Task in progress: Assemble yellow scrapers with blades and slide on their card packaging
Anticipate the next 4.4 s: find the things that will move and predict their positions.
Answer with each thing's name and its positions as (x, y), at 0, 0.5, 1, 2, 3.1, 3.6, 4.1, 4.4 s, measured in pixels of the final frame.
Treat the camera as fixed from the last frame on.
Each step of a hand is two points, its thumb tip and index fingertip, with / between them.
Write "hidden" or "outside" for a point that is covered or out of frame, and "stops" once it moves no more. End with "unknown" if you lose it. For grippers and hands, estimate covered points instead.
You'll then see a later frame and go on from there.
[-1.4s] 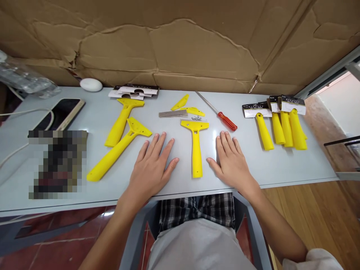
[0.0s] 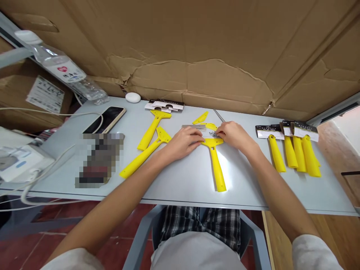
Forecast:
yellow scraper handle: (215, 160) (215, 159) (215, 161) (210, 157) (205, 154) (203, 144) (195, 165) (195, 163)
left hand: (201, 143)/(205, 142) (202, 142)/(206, 142) (201, 142)/(205, 141) (197, 136)/(202, 136) (209, 150)/(212, 144) (195, 154)/(205, 146) (202, 153)/(203, 145) (200, 152)/(200, 145)
right hand: (220, 132)/(217, 136) (223, 136)/(218, 139) (221, 141)/(216, 142) (226, 138)/(218, 139) (226, 138)/(217, 138) (223, 138)/(218, 136) (222, 133)/(215, 132) (221, 133)/(217, 134)

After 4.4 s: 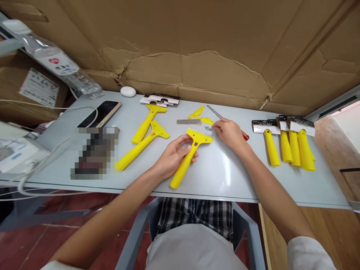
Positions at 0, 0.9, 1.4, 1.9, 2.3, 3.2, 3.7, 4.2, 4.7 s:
yellow scraper handle: (188, 156) (196, 156) (194, 158) (193, 158) (195, 159) (192, 154) (192, 155) (193, 148) (194, 147)
red-handled screwdriver: (222, 118) (222, 118) (222, 118) (222, 118) (222, 118) (229, 125) (246, 97) (252, 90) (232, 101)
small metal screw: hidden (211, 126) (203, 137) (202, 139) (202, 140) hidden hidden hidden hidden
left hand: (193, 145)/(194, 139) (205, 145)/(202, 140) (204, 146)/(203, 141) (204, 146)/(201, 141) (205, 147)/(203, 143) (199, 143)/(196, 137) (199, 143)/(195, 136) (200, 134)/(194, 127) (200, 136)/(196, 129)
right hand: (216, 127)/(212, 129) (213, 127)/(210, 129) (204, 137)/(203, 139) (204, 138)/(204, 140) (204, 139)/(203, 141) (234, 131)/(233, 123) (256, 98)/(267, 93) (282, 63)/(299, 62) (245, 85)/(262, 78)

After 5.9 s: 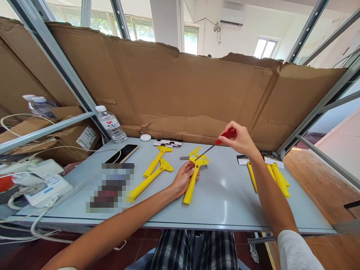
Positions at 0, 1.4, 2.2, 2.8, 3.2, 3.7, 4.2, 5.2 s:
right hand: (217, 138)/(226, 134) (217, 146)/(218, 135) (220, 146)/(219, 135) (219, 146)/(218, 135) (217, 145)/(218, 136) (218, 145)/(218, 136) (219, 147)/(218, 136) (219, 151)/(218, 143)

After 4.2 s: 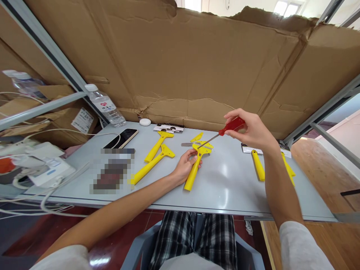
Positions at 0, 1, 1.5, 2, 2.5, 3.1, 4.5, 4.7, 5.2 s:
right hand: (225, 134)/(225, 121) (225, 138)/(225, 129) (223, 138)/(224, 127) (225, 136)/(225, 126) (224, 134)/(225, 127) (224, 137)/(222, 127) stops

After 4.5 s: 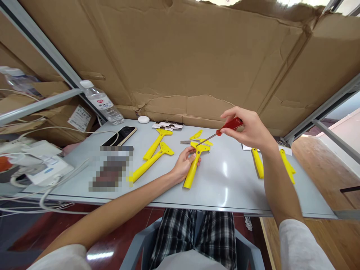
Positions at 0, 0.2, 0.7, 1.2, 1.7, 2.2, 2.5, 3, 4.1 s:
right hand: (222, 130)/(221, 120) (223, 134)/(220, 122) (222, 133)/(220, 123) (221, 136)/(218, 119) (223, 134)/(218, 122) (219, 135)/(219, 123) (217, 133)/(220, 125) (218, 129)/(220, 123) (221, 137)/(221, 130)

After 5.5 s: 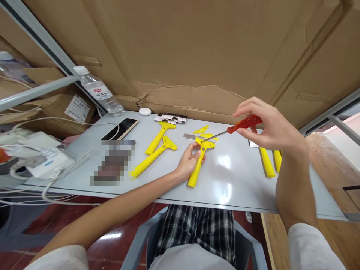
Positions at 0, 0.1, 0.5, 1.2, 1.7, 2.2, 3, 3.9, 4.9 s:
yellow scraper handle: (199, 161) (199, 160) (199, 161) (199, 163) (198, 160) (191, 164) (206, 166) (202, 163) (204, 162)
red-handled screwdriver: (229, 130) (230, 129) (226, 128) (230, 128) (252, 131) (236, 147) (234, 138) (233, 138) (224, 131)
left hand: (205, 150)/(201, 145) (205, 150)/(202, 145) (205, 150)/(201, 145) (205, 151)/(202, 148) (204, 148)/(202, 144) (207, 146)/(201, 146) (213, 149)/(206, 141) (200, 148)/(202, 144) unknown
right hand: (236, 132)/(234, 122) (238, 132)/(234, 121) (234, 126)/(234, 118) (235, 126)/(241, 124) (259, 134)/(269, 136) (243, 153)/(244, 155) (226, 149)/(221, 147) (237, 140)/(237, 140) (238, 150)/(236, 148)

